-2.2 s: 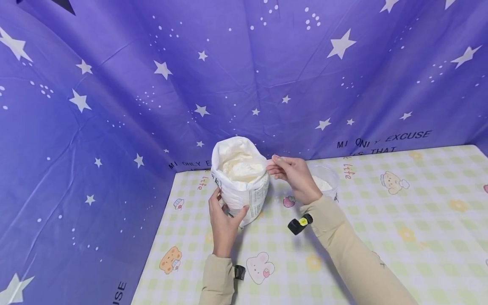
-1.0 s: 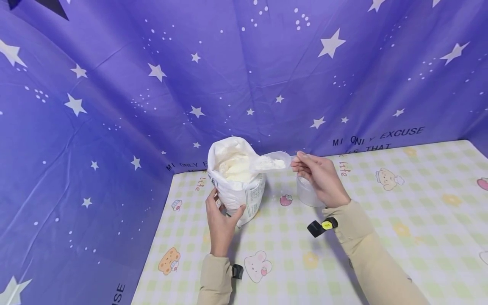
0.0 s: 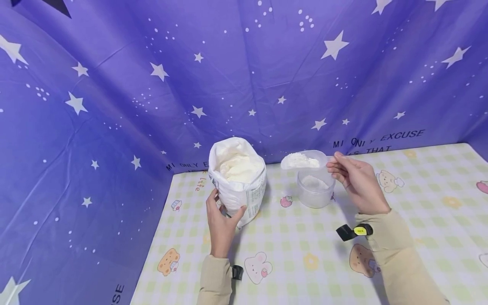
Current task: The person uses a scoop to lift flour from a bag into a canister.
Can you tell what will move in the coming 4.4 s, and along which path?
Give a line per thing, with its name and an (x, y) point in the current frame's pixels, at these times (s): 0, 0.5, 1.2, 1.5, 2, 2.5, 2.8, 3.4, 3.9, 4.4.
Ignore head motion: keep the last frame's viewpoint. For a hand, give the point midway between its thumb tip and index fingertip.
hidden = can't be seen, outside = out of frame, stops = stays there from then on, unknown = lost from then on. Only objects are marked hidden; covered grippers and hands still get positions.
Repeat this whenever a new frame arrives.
translucent plastic scoop: (309, 160) (328, 161) (337, 165) (336, 165) (334, 166) (335, 161) (326, 151) (290, 144) (275, 146) (271, 148)
right hand: (340, 156) (357, 156) (363, 153) (360, 153) (354, 154) (353, 151) (346, 140) (311, 136) (295, 138) (289, 140)

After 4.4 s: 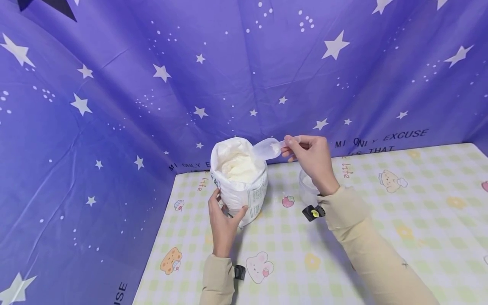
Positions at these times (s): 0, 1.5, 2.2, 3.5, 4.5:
translucent plastic scoop: (271, 148) (239, 164) (238, 164) (245, 165) (268, 162)
right hand: (290, 140) (246, 158) (248, 162) (263, 155) (295, 157)

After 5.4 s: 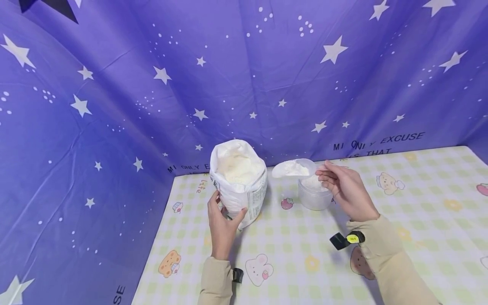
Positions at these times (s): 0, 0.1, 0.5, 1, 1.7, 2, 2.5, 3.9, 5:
translucent plastic scoop: (300, 169) (303, 168) (316, 169) (329, 170) (333, 171) (331, 170) (330, 170) (319, 156) (267, 159)
right hand: (330, 165) (334, 165) (346, 165) (357, 163) (356, 160) (356, 159) (351, 163) (339, 151) (284, 154)

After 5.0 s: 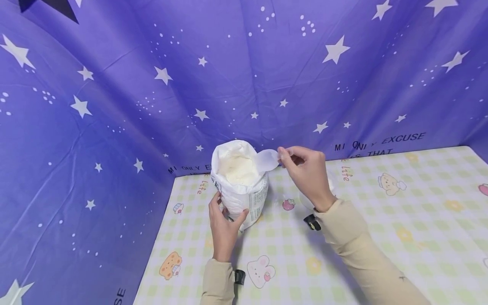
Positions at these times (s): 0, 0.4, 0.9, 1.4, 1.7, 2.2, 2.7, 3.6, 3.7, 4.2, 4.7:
translucent plastic scoop: (269, 159) (263, 162) (254, 167) (243, 169) (242, 168) (243, 168) (247, 167) (261, 162) (265, 162) (294, 159) (319, 164)
right hand: (286, 155) (277, 159) (266, 164) (257, 169) (258, 170) (258, 166) (261, 162) (286, 155) (290, 154) (321, 155) (350, 160)

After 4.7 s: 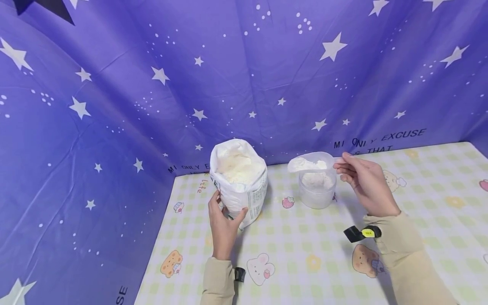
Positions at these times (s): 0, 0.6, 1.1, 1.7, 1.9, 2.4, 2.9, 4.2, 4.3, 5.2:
translucent plastic scoop: (317, 162) (336, 167) (336, 172) (332, 172) (333, 171) (338, 164) (323, 154) (252, 169) (250, 171) (240, 175)
right hand: (347, 158) (366, 162) (360, 158) (352, 158) (353, 156) (357, 151) (346, 141) (266, 160) (264, 162) (251, 175)

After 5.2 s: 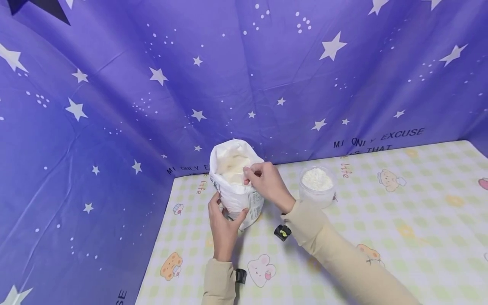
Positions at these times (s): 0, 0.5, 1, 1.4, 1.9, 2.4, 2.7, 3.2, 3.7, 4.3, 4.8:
translucent plastic scoop: (239, 175) (243, 176) (246, 175) (249, 173) (253, 170) (256, 168) (261, 167) (274, 167) (287, 166) (305, 164) (318, 165)
right hand: (251, 176) (258, 173) (263, 169) (268, 165) (275, 162) (280, 161) (286, 160) (301, 161) (315, 161) (335, 161) (350, 161)

